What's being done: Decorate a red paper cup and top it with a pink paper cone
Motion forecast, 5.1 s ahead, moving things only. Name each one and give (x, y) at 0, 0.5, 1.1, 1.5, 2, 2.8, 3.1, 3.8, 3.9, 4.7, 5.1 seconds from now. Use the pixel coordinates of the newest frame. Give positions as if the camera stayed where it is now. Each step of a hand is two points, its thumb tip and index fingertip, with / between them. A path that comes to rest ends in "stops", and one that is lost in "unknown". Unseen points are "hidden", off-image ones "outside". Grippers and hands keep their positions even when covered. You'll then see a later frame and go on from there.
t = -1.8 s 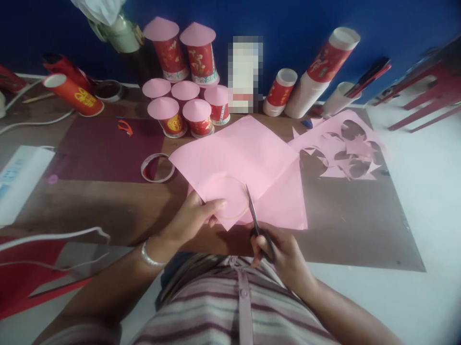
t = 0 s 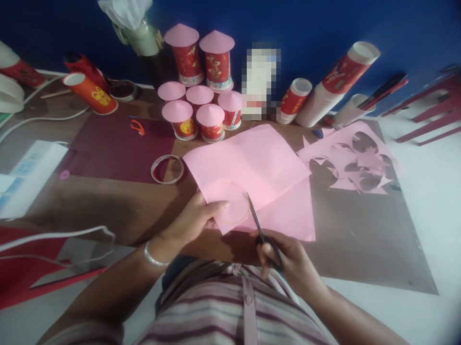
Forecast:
black-handled scissors: (260, 233) (259, 229) (261, 230) (261, 230) (262, 230) (263, 229) (263, 228) (262, 228) (263, 228) (267, 229) (270, 233)
pink paper sheet: (248, 172) (249, 174) (251, 175) (251, 175) (252, 175) (252, 177) (252, 178) (253, 182) (254, 182) (256, 185) (261, 188)
pink paper circle: (228, 201) (228, 203) (230, 202) (230, 203) (230, 202) (228, 204) (228, 204) (227, 208) (227, 208) (227, 210) (230, 212)
left hand: (232, 202)/(232, 192) (233, 204)/(234, 199) (233, 203)/(236, 199) (232, 203)/(235, 200) (232, 203)/(232, 201) (229, 205)/(231, 198) (230, 205)/(230, 201) (230, 208)/(233, 202) (230, 209)/(234, 202) (231, 210)/(238, 200) (231, 211)/(233, 204)
right hand: (259, 241)/(249, 241) (258, 239)/(249, 237) (260, 240)/(251, 241) (260, 240)/(252, 241) (261, 239)/(256, 245) (261, 238)/(261, 246) (261, 238)/(259, 246) (261, 238)/(256, 242) (261, 238)/(257, 241) (266, 239)/(256, 239) (271, 243)/(261, 243)

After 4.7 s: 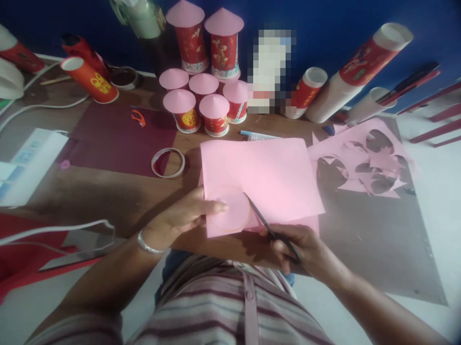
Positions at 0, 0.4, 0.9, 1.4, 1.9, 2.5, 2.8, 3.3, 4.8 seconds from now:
black-handled scissors: (269, 229) (273, 233) (269, 228) (264, 225) (265, 226) (264, 226) (261, 220) (260, 200) (257, 199)
pink paper sheet: (260, 183) (266, 187) (266, 189) (265, 188) (266, 189) (264, 187) (263, 184) (269, 170) (267, 168)
pink paper circle: (228, 208) (232, 210) (232, 211) (232, 212) (232, 215) (229, 215) (228, 210) (232, 189) (230, 191)
left hand: (233, 209)/(240, 198) (232, 209)/(235, 202) (234, 211)/(232, 208) (235, 213)/(237, 207) (237, 215)/(240, 206) (234, 202)/(240, 195) (233, 197)/(239, 192) (241, 176)/(242, 176) (238, 180)/(243, 178)
right hand: (268, 240)/(258, 239) (273, 245)/(263, 243) (269, 237)/(262, 247) (267, 234)/(253, 243) (267, 236)/(262, 247) (267, 239)/(251, 238) (264, 232)/(252, 237) (263, 205)/(253, 213) (261, 206)/(254, 216)

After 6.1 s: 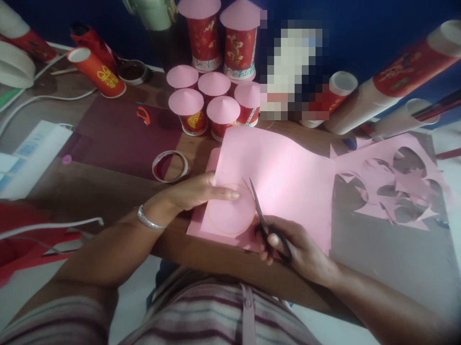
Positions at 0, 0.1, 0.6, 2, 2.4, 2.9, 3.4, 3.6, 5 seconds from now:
left hand: (242, 198)/(250, 192) (242, 197)/(250, 193) (242, 197)/(250, 194) (242, 198)/(245, 196) (240, 197)/(246, 196) (239, 189)/(244, 192) (237, 187)/(239, 193) (237, 188)/(241, 194) unknown
right hand: (266, 234)/(258, 243) (266, 235)/(258, 242) (263, 235)/(257, 239) (265, 235)/(259, 238) (267, 234)/(255, 233) (269, 232)/(259, 235) (268, 233)/(254, 230) stops

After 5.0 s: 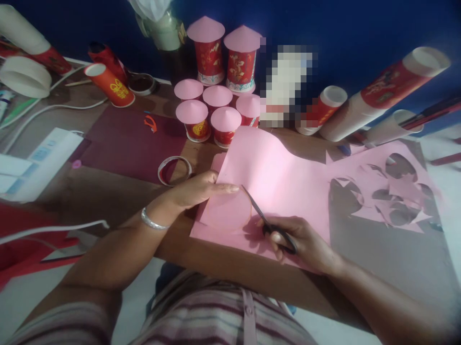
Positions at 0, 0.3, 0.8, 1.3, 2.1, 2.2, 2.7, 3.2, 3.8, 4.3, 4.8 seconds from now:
black-handled scissors: (266, 222) (268, 219) (277, 223) (267, 208) stops
pink paper circle: hidden (234, 203) (239, 212) (238, 207) (234, 205) (234, 205) (236, 207) (237, 207) (237, 207) (235, 207) (233, 205)
right hand: (267, 233)/(254, 230) (270, 229)/(257, 226) (277, 237)/(263, 230) (266, 222)/(264, 226) (265, 218)/(267, 225) (265, 218)/(267, 225) (268, 218)/(266, 224) (268, 219)/(267, 224) (268, 220)/(260, 221) (264, 221)/(259, 222) (264, 221)/(260, 223)

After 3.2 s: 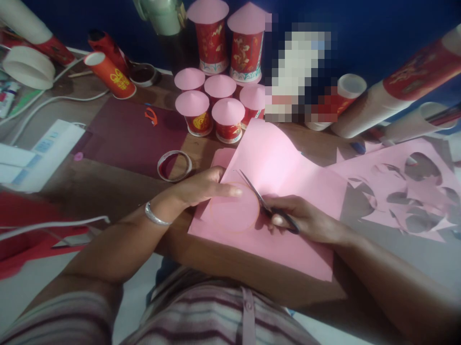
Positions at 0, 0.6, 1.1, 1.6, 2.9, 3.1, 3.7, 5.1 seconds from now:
pink paper circle: (236, 206) (236, 206) (234, 206) (232, 204) (229, 203) (228, 202) (226, 198) (222, 193)
left hand: (246, 195)/(249, 193) (246, 195)/(248, 192) (243, 196)/(245, 191) (241, 194)/(236, 195) (240, 193)/(232, 194) (240, 194)/(232, 194) (240, 190)/(236, 191) (236, 182)/(232, 185)
right hand: (268, 221)/(267, 225) (268, 222)/(260, 222) (264, 222)/(259, 223) (264, 222)/(260, 224) (266, 221)/(256, 217) (267, 221)/(254, 215) stops

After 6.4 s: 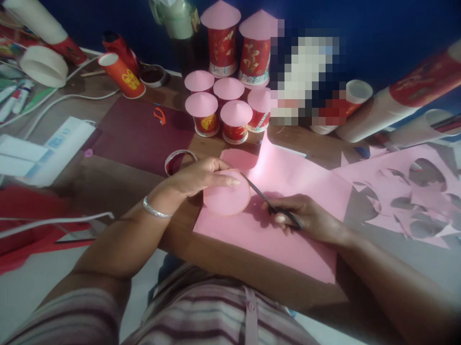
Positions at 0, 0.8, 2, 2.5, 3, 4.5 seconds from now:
black-handled scissors: (270, 205) (270, 206) (267, 210) (266, 213) (268, 215) (299, 190)
pink paper sheet: (292, 185) (292, 185) (290, 186) (290, 187) (290, 188) (283, 206)
pink paper circle: (227, 193) (227, 195) (222, 203) (221, 207) (220, 210) (237, 179)
left hand: (242, 184)/(240, 184) (241, 186)/(239, 189) (238, 197)/(224, 197) (237, 203)/(222, 201) (234, 206)/(222, 205) (247, 169)/(235, 170)
right hand: (270, 219)/(257, 210) (269, 220)/(256, 209) (268, 226)/(257, 220) (267, 224)/(257, 222) (268, 229)/(260, 229) (287, 200)/(286, 183)

